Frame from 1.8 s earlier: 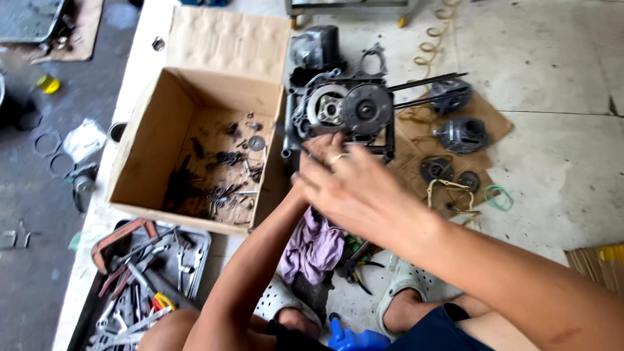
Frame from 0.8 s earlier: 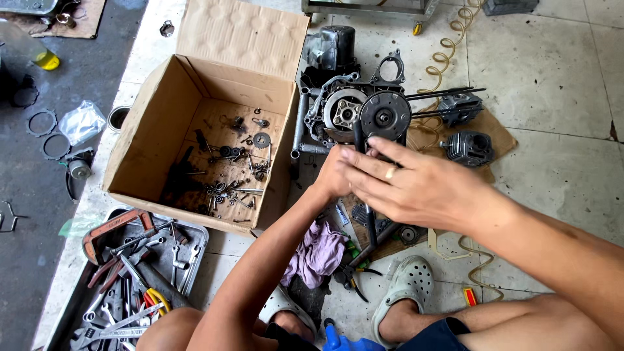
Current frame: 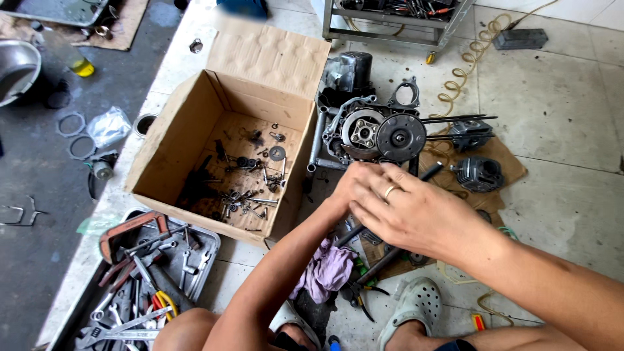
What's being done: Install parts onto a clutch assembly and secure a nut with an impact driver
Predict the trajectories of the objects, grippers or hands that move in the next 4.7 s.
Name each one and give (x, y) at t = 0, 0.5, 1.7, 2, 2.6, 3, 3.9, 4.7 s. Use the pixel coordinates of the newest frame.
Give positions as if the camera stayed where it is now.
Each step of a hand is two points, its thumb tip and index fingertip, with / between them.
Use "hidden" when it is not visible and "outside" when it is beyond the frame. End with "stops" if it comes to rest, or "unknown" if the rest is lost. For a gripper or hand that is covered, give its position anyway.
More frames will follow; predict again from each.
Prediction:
T-handle socket wrench with black grips: (382, 200) (368, 187) (375, 192) (372, 187) (373, 199) (371, 197) (426, 241) (417, 161)
left hand: (384, 171)/(385, 176) (389, 160)/(370, 180) (383, 180)/(369, 184) (381, 170)/(371, 180) (380, 184)/(362, 189) (383, 184)/(364, 190) (429, 210)/(409, 226) (418, 128)/(408, 150)
right hand: (374, 221)/(346, 199) (392, 203)/(355, 175) (368, 199)/(366, 185) (351, 199)/(355, 179) (348, 200)/(360, 197) (352, 194)/(361, 198) (428, 274)/(459, 274) (439, 152)/(444, 160)

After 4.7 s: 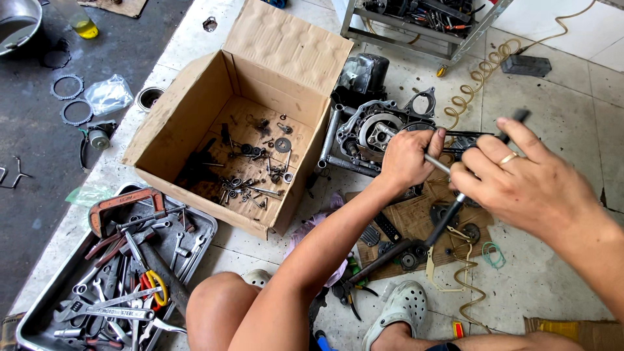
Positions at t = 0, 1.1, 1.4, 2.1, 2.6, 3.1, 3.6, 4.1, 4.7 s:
T-handle socket wrench with black grips: (441, 167) (425, 146) (430, 154) (427, 148) (422, 144) (424, 141) (419, 145) (418, 151) (420, 154)
left hand: (444, 135)/(428, 156) (434, 141)/(418, 140) (450, 128)/(419, 139) (449, 132)/(416, 141) (447, 161)/(408, 144) (437, 151)/(406, 142) (421, 154)/(405, 149) (448, 139)/(412, 146) (449, 132)/(415, 145)
right hand: (471, 160)/(473, 169) (414, 153)/(456, 150) (410, 161)/(443, 144) (409, 153)/(448, 146) (412, 148)/(444, 137) (452, 118)/(440, 132) (433, 132)/(421, 125) (427, 143)/(421, 132) (412, 160)/(413, 170)

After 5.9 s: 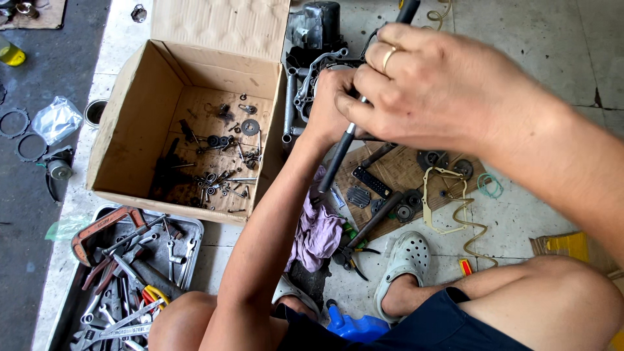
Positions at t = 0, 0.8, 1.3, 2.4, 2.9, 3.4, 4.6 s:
T-handle socket wrench with black grips: (359, 103) (371, 107) (373, 98) (367, 99) (376, 102) (381, 112) (329, 230)
left hand: (373, 104)/(354, 104) (401, 99)/(373, 103) (389, 95)/(372, 99) (363, 113)/(347, 100) (386, 108)/(365, 102) (399, 109)/(374, 102) (353, 233)/(342, 241)
right hand: (365, 90)/(366, 103) (355, 121)/(375, 144) (353, 96)/(369, 115) (348, 82)/(343, 96) (366, 119)/(370, 114) (356, 125)/(361, 134) (435, 199)/(428, 179)

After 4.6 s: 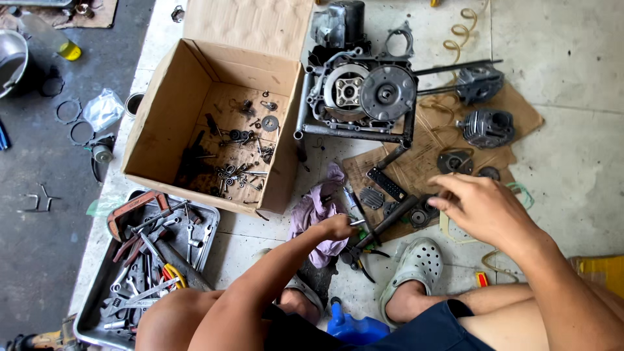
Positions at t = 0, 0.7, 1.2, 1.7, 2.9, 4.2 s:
T-handle socket wrench with black grips: (341, 226) (238, 190) (158, 257) (151, 307) stops
left hand: (361, 230)/(349, 237) (298, 181)/(273, 191) (155, 245)/(177, 253) (185, 160)/(179, 164) (220, 162)/(224, 168) (268, 107)/(268, 108)
right hand: (435, 199)/(431, 178) (419, 254)/(402, 230) (412, 257)/(400, 235) (397, 251)/(386, 233) (268, 145)/(270, 138) (260, 135)/(261, 133)

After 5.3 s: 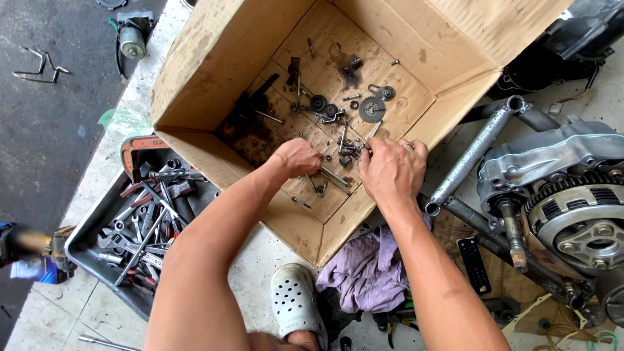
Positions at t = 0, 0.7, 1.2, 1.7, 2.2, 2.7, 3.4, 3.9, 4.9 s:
small round ball bearing: hidden (359, 136) (502, 246) (618, 342) hidden hidden (616, 235) hidden hidden
handful of small dark metal clutch parts: (314, 164) (353, 142) (506, 282) outside outside outside outside outside outside
left hand: (304, 164)/(301, 170) (360, 110)/(363, 112) (506, 198)/(497, 201) (574, 292)/(580, 296) (561, 274)/(569, 273) (579, 295)/(579, 292) (578, 298)/(570, 299) (583, 301)/(571, 296) (577, 299)/(569, 298)
right hand: (364, 152)/(367, 151) (364, 164)/(363, 144) (536, 328)/(539, 312) outside (601, 241)/(608, 237) (602, 249)/(606, 238) (599, 249)/(605, 233) (594, 252)/(605, 236) (595, 258)/(614, 238)

